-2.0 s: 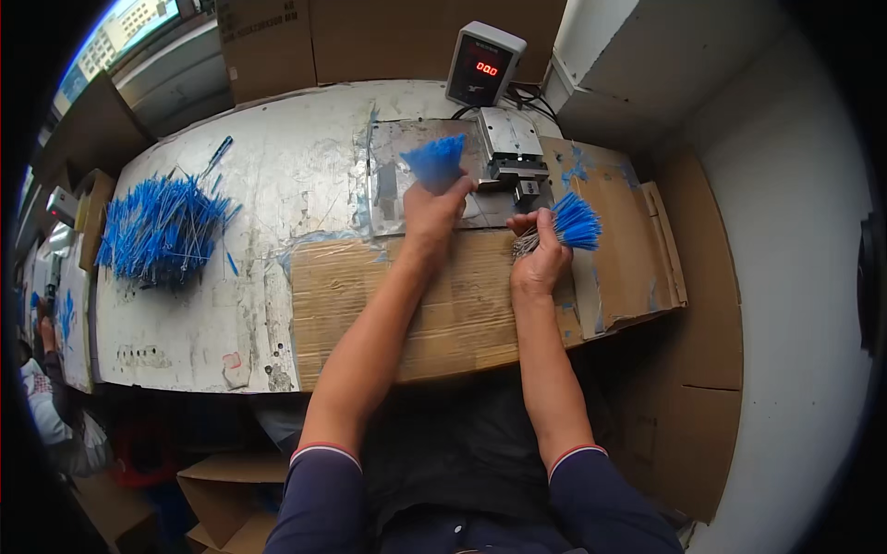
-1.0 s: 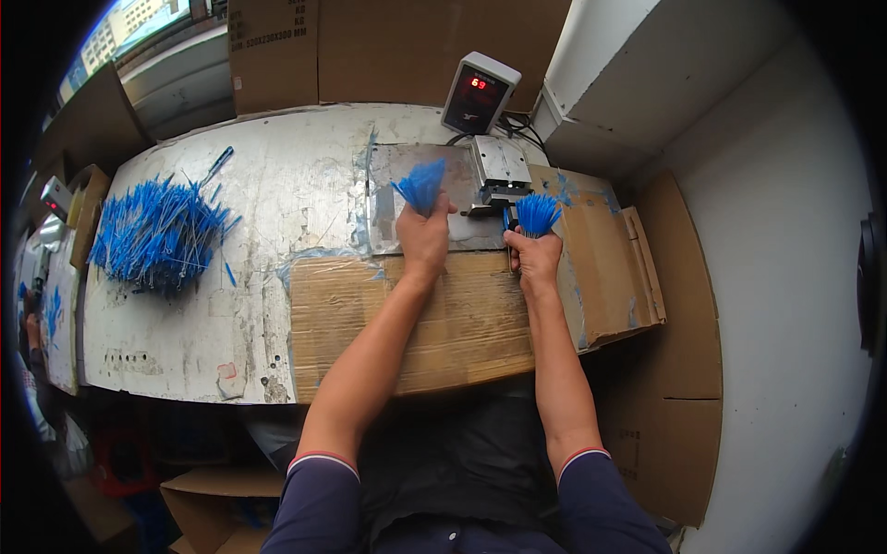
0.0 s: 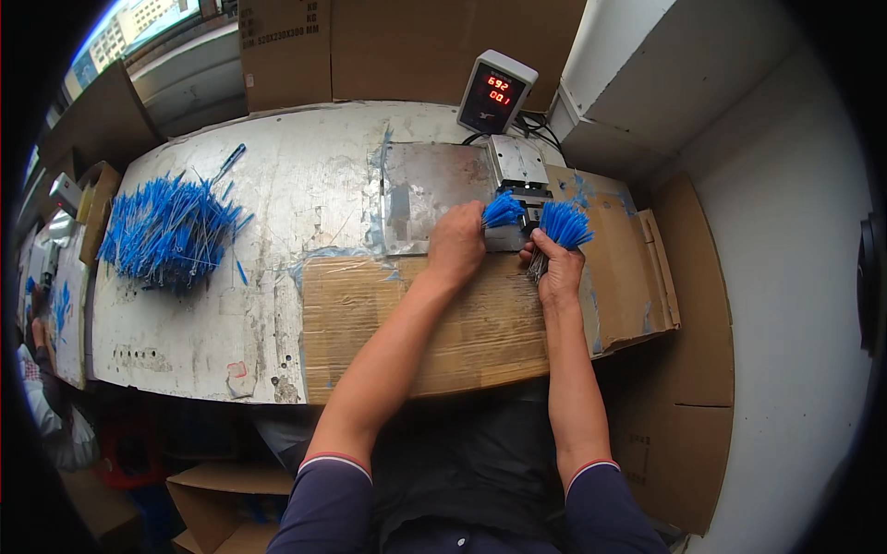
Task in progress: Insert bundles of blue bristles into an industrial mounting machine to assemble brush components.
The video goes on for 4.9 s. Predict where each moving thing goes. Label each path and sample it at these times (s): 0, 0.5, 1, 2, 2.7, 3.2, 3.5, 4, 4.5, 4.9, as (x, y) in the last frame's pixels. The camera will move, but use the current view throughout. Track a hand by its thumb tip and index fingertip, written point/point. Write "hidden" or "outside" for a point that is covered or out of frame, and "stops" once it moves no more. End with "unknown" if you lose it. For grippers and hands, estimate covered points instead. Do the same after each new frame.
bundle of blue-tipped wire brushes: (496, 213) (499, 212) (472, 191) (507, 211) (480, 197) (462, 197) (445, 190) (453, 192) (516, 207) (513, 205)
left hand: (476, 221)/(482, 215) (476, 221)/(481, 214) (457, 205)/(458, 197) (483, 219)/(488, 213) (469, 214)/(470, 204) (474, 204)/(473, 202) (458, 196)/(457, 190) (461, 199)/(458, 189) (489, 221)/(496, 212) (491, 222)/(495, 211)

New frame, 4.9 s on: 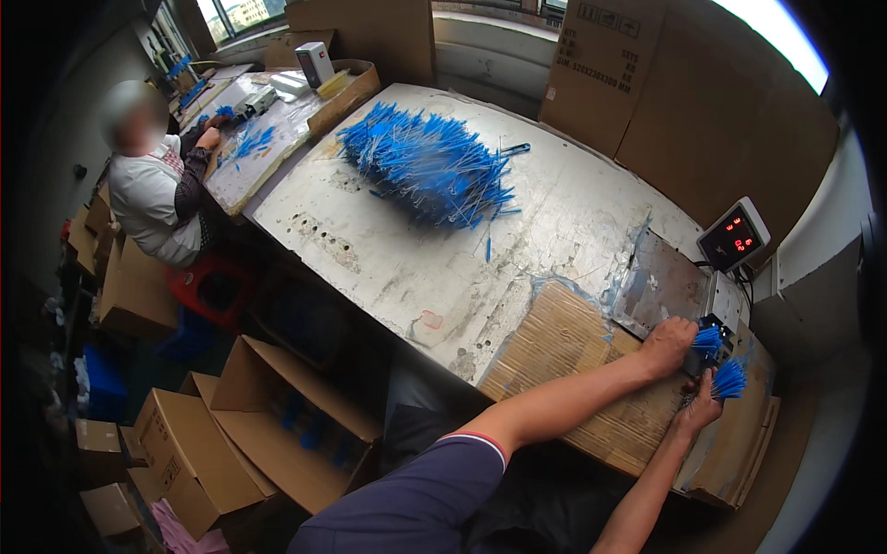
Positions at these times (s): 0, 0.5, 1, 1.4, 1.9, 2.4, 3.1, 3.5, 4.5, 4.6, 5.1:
bundle of blue-tipped wire brushes: (704, 339) (707, 326) (676, 297) (674, 294) (697, 333) (695, 343) (692, 313) (692, 312) (697, 332) (697, 334) (696, 340)
left hand: (682, 343)/(690, 336) (690, 333)/(691, 324) (680, 309)/(678, 307) (681, 307)/(677, 296) (675, 332)/(680, 329) (675, 340)/(682, 337) (674, 316)/(678, 312) (677, 315)/(681, 309) (673, 331)/(680, 323) (673, 333)/(680, 325) (673, 337)/(680, 331)

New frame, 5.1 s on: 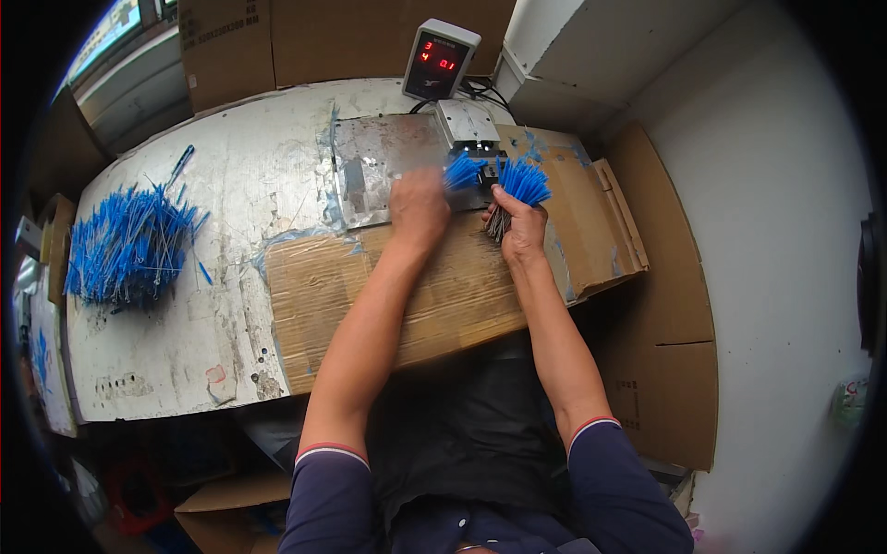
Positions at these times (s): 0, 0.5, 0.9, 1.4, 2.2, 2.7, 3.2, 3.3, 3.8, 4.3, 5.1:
bundle of blue-tipped wire brushes: (459, 173) (442, 156) (424, 154) (439, 157) (421, 153) (410, 151) (407, 154) (407, 153) (450, 162) (463, 173) (442, 157)
bundle of blue-tipped wire brushes: (517, 190) (500, 193) (505, 195) (496, 193) (510, 190) (509, 181) (510, 184) (510, 184) (521, 189) (520, 194) (509, 183)
left hand: (432, 188)/(435, 178) (439, 172)/(438, 161) (435, 165)/(431, 157) (448, 170)/(446, 165) (435, 167)/(435, 164) (422, 159)/(424, 159) (417, 161)/(414, 156) (418, 161)/(413, 155) (435, 178)/(435, 168) (437, 189)/(440, 183) (428, 171)/(426, 164)
right hand: (496, 189)/(500, 189) (476, 202)/(483, 199) (482, 197)/(483, 198) (476, 203)/(482, 198) (480, 203)/(490, 197) (482, 192)/(493, 189) (483, 192)/(494, 190) (484, 191)/(496, 190) (496, 188)/(502, 190) (494, 199)/(499, 195) (482, 191)/(491, 189)

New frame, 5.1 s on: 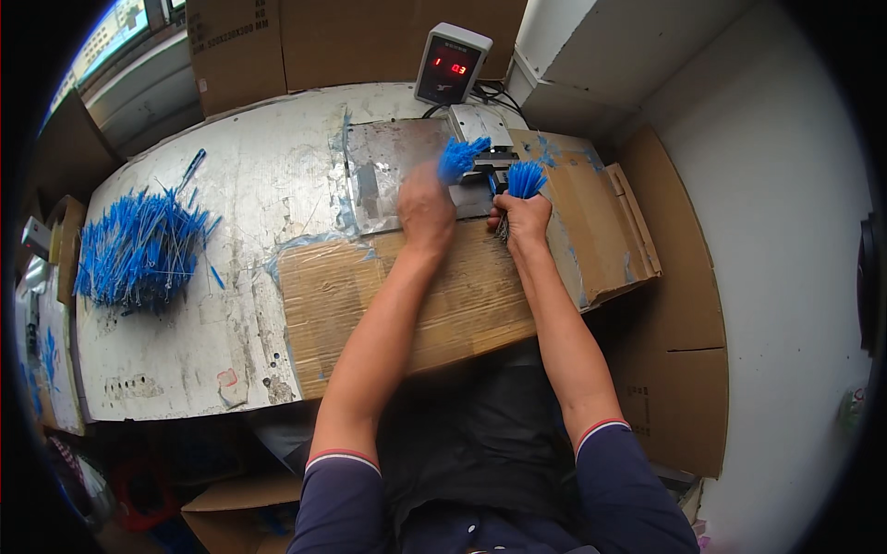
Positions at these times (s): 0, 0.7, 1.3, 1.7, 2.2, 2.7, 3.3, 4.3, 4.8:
bundle of blue-tipped wire brushes: (456, 162) (470, 170) (463, 162) (452, 160) (436, 157) (426, 156) (458, 163) (474, 177) (446, 156)
bundle of blue-tipped wire brushes: (523, 188) (530, 199) (523, 199) (505, 199) (504, 198) (522, 191) (522, 193) (507, 201) (524, 191)
left hand: (441, 176)/(440, 169) (444, 191)/(449, 178) (451, 179)/(448, 167) (462, 176)/(459, 173) (455, 172)/(451, 170) (443, 169)/(439, 167) (441, 177)/(441, 164) (447, 193)/(452, 185) (433, 179)/(434, 164)
right hand: (495, 196)/(504, 195) (508, 198)/(511, 197) (501, 207)/(503, 205) (484, 209)/(486, 206) (479, 209)/(487, 204) (494, 203)/(505, 201) (498, 197)/(506, 196) (487, 224)/(494, 213) (496, 198)/(504, 195)

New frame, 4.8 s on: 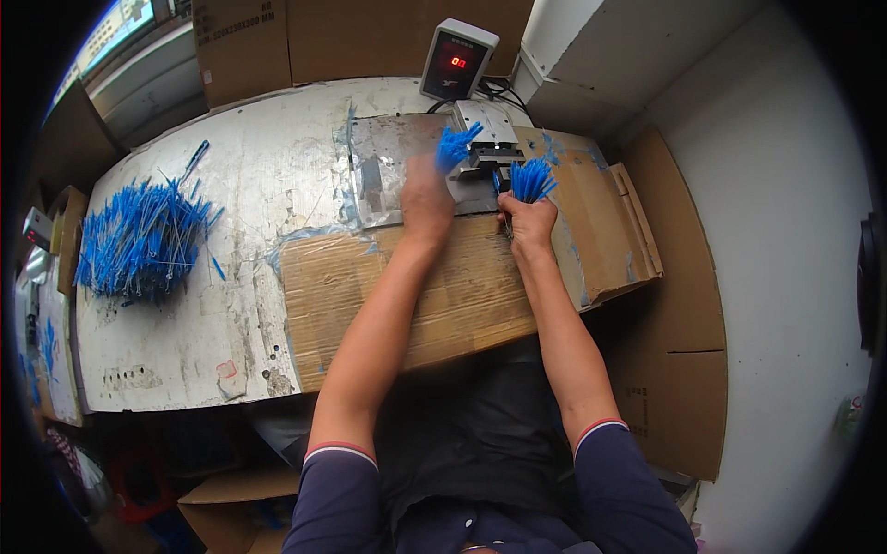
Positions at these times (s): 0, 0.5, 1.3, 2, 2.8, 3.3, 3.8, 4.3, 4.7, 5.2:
bundle of blue-tipped wire brushes: (450, 151) (462, 156) (480, 171) (456, 154) (474, 168) (459, 157) (460, 156) (475, 167) (479, 174) (470, 162)
left hand: (437, 174)/(439, 159) (442, 174)/(446, 163) (451, 188)/(457, 177) (440, 170)/(442, 158) (449, 186)/(453, 180) (441, 181)/(443, 175) (440, 175)/(439, 168) (446, 185)/(449, 174) (450, 188)/(454, 178) (464, 180)/(465, 168)

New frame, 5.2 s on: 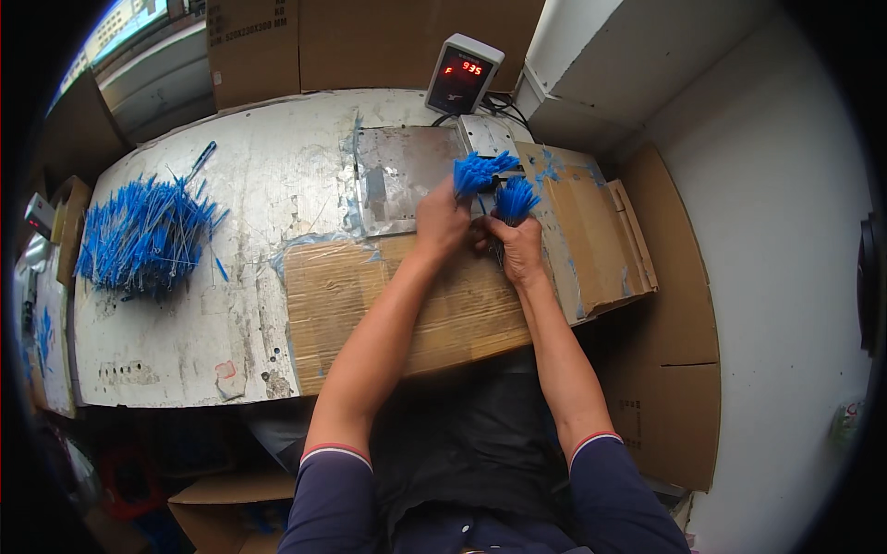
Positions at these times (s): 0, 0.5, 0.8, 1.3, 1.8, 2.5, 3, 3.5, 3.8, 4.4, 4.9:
bundle of blue-tipped wire brushes: (471, 176) (460, 169) (443, 162) (447, 162) (474, 178) (468, 169) (454, 166) (443, 163) (448, 161) (477, 179) (475, 179)
left hand: (464, 193)/(466, 182) (460, 185)/(459, 177) (447, 178)/(445, 172) (443, 175)/(441, 171) (452, 194)/(454, 191) (459, 191)/(457, 180) (463, 183)/(459, 178) (448, 178)/(447, 177) (447, 177)/(440, 165) (455, 194)/(457, 191) (453, 196)/(454, 189)
right hand: (486, 217)/(491, 209) (486, 220)/(494, 214) (498, 209)/(506, 206) (497, 204)/(506, 204) (507, 205)/(512, 203) (489, 209)/(492, 206) (482, 219)/(488, 211) (498, 209)/(506, 207) stops

